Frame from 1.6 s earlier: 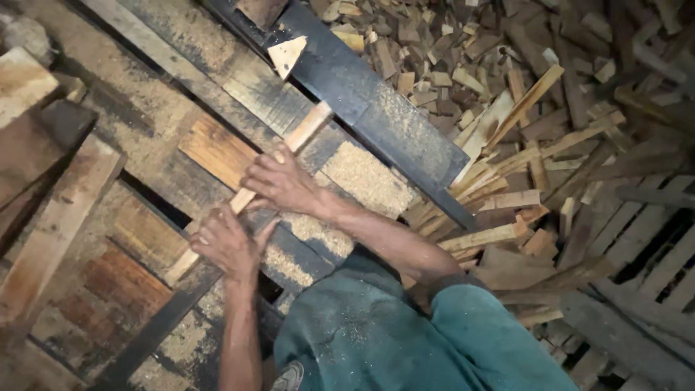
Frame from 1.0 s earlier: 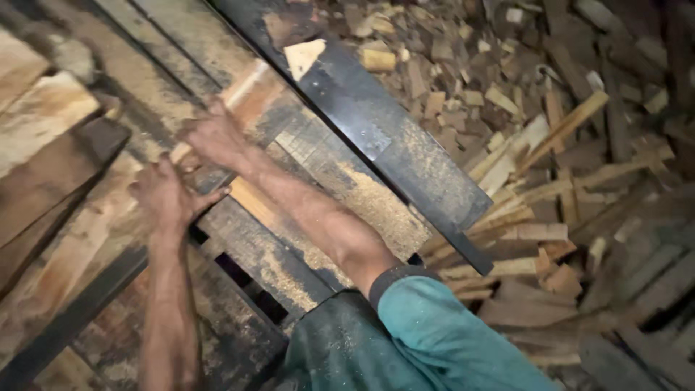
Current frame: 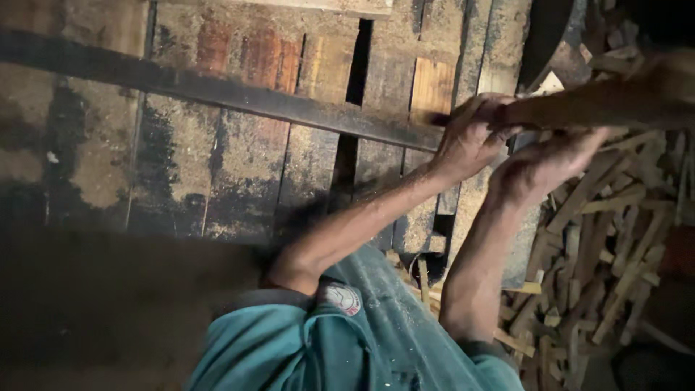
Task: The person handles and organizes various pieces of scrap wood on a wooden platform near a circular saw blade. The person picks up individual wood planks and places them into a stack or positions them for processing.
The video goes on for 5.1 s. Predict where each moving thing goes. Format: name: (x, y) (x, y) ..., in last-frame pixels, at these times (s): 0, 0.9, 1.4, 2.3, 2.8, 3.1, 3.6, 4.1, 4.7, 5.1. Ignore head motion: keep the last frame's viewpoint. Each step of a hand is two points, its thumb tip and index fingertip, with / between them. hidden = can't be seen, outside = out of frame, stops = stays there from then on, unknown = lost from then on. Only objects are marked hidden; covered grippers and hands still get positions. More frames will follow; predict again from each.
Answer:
pale narrow wood plank: (586, 106) (457, 112) (457, 115) (466, 103) (459, 102) (470, 102) (459, 66) (464, 76) hidden hidden
pale plank with orange stain: (320, 4) (320, 4) (320, 4) (320, 4) (320, 4) (320, 4) (320, 4) (320, 4) outside (314, 47)
sliding wooden saw table with metal fence: (244, 65) (244, 65) (244, 65) (244, 65) (244, 65) (244, 65) (324, 31) (272, 34) (298, 82) (298, 82)
left hand: (510, 132)/(509, 111) (442, 178)/(447, 162) (420, 148)/(428, 95) (417, 132)/(436, 75) (410, 130)/(432, 75) (426, 131)/(448, 75) (432, 110)/(439, 42) (419, 81)/(415, 74) (336, 1)/outside (332, 84)/(335, 27)
right hand: (568, 149)/(569, 112) (438, 117)/(466, 109) (434, 120)/(467, 108) (436, 102)/(449, 85) (426, 101)/(449, 88) (440, 99)/(467, 89) (440, 70)/(463, 50) (452, 80)/(474, 60) (469, 159)/(474, 152) (403, 138)/(423, 121)

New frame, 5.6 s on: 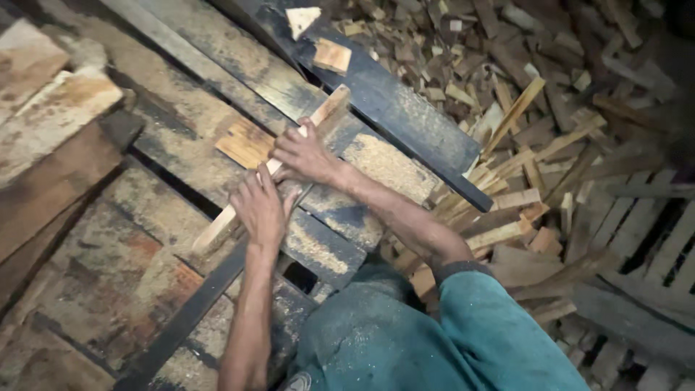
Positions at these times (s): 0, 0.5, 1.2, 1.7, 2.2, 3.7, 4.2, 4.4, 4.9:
pale plank with orange stain: (271, 168) (243, 177) (283, 160) (299, 108) (317, 140) (277, 104) hidden hidden hidden
yellow wood plank: outside outside outside outside outside outside outside outside (133, 248)
sliding wooden saw table with metal fence: (136, 255) (159, 216) (175, 299) (153, 270) stops
left hand: (298, 195)/(260, 168) (300, 173)/(250, 139) (276, 186)/(260, 179) (309, 179)/(305, 171) (293, 209)/(245, 195) (218, 205)/(206, 205) outside outside (144, 258)/(127, 237)
right hand: (274, 180)/(268, 155) (278, 153)/(270, 128) (296, 166)/(294, 152) (252, 166)/(258, 140) (267, 198)/(264, 174) (273, 141)/(264, 116) unknown

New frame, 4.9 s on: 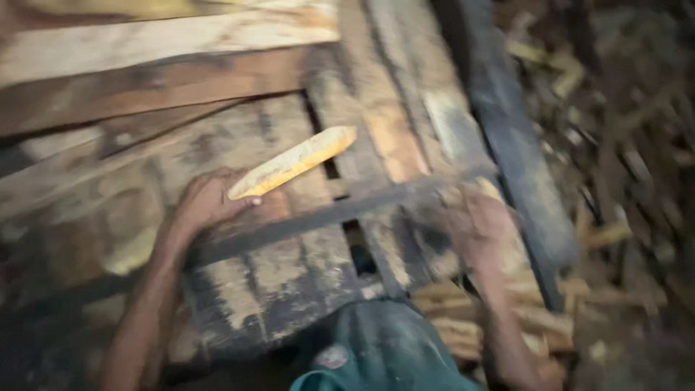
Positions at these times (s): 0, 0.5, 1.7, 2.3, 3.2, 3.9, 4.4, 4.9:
yellow wood plank: (248, 187) (409, 241) (417, 219) (376, 229) (353, 218) (343, 183) (355, 127) hidden
sliding wooden saw table with metal fence: (250, 212) (250, 212) (253, 222) (220, 260) (220, 260) (234, 223) (222, 235) (222, 235)
left hand: (255, 202)/(249, 175) (393, 221)/(380, 220) (379, 218)/(365, 208) (408, 205)/(387, 191) (361, 255)/(332, 216) (336, 229)/(304, 174) (334, 207)/(320, 200) (199, 145)/(181, 113)
right hand: (451, 220)/(458, 206) (389, 239)/(397, 210) (403, 211)/(409, 191) (413, 201)/(410, 169) (360, 223)/(359, 205) (337, 195)/(337, 170) (347, 174)/(339, 141) (291, 254)/(291, 238)

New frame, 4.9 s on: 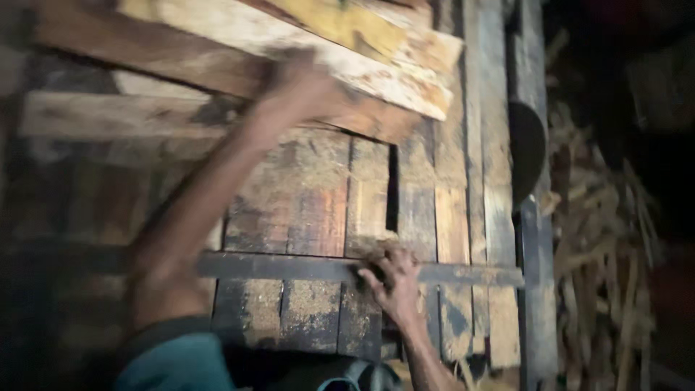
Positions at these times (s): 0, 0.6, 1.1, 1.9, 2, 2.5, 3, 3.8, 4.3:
long reddish-brown plank: (223, 71) (258, 135) (363, 257) (381, 269) (383, 268) (410, 223) (413, 223) (420, 250) (439, 206)
sliding wooden saw table with metal fence: (299, 212) (299, 212) (299, 212) (299, 212) (319, 201) (332, 169) (332, 167) (292, 215) (292, 215)
left hand: (337, 112)/(345, 74) (270, 166)/(260, 124) (344, 271)/(343, 258) (366, 304)/(383, 265) (371, 300)/(384, 263) (394, 254)/(417, 220) (396, 254)/(429, 221) (443, 264)/(444, 247) (447, 265)/(444, 258)
right hand: (359, 271)/(367, 256) (317, 357)/(379, 359) (375, 280)/(387, 275) (413, 290)/(429, 279) (417, 289)/(433, 278) (427, 242)/(441, 231) (432, 242)/(447, 229) (486, 309)/(509, 297) (478, 256)/(488, 248)

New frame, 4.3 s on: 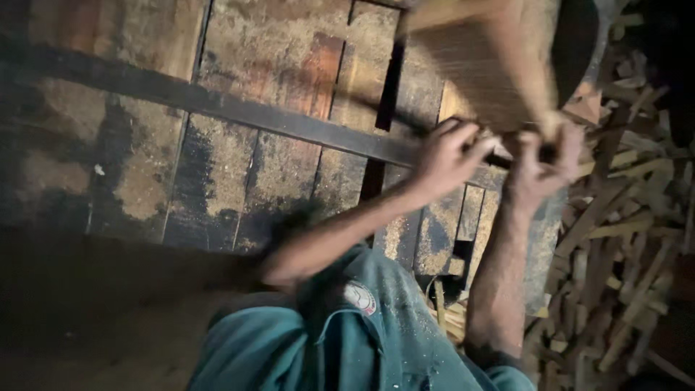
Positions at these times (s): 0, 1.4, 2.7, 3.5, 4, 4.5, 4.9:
long reddish-brown plank: (494, 65) (410, 107) hidden hidden hidden hidden hidden
short dark brown plank: hidden hidden outside (449, 193) (464, 203) (482, 181) (500, 157)
sliding wooden saw table with metal fence: (282, 76) (335, 41) (332, 75) (332, 75) (332, 75) (344, 70) (373, 51)
left hand: (490, 142)/(487, 139) (388, 136)/(376, 88) outside (389, 188)/(411, 153) (411, 230)/(435, 175) (437, 197)/(446, 148) (444, 174)/(466, 125)
right hand: (535, 131)/(547, 129) (426, 120)/(442, 96) outside (407, 181)/(429, 166) (439, 196)/(460, 189) (457, 172)/(476, 164) (477, 151)/(493, 141)

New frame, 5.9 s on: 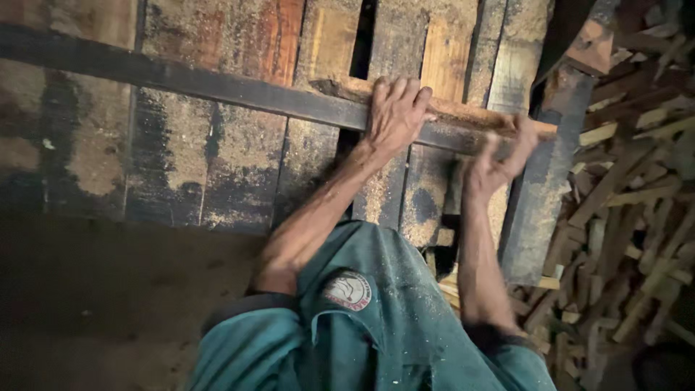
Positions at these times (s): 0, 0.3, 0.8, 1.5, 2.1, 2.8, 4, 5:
short dark brown plank: (437, 109) (590, 88) (466, 104) (444, 96) (424, 92) (464, 29) (439, 109) outside
sliding wooden saw table with metal fence: (244, 43) (244, 43) (244, 43) (244, 43) (244, 24) outside (261, 32) (285, 7)
left hand: (436, 114)/(425, 86) (508, 108)/(493, 73) (426, 188)/(427, 171) (413, 132)/(416, 74) (395, 136)/(387, 88) (434, 68)/(430, 1) (371, 184)/(369, 174) (395, 178)/(399, 167)
right hand: (491, 131)/(517, 114) (557, 127)/(579, 88) (434, 103)/(459, 83) (420, 101)/(445, 86) (411, 94)/(427, 75) (441, 38)/(462, 6) (436, 133)/(454, 88) (386, 34)/(369, 17)

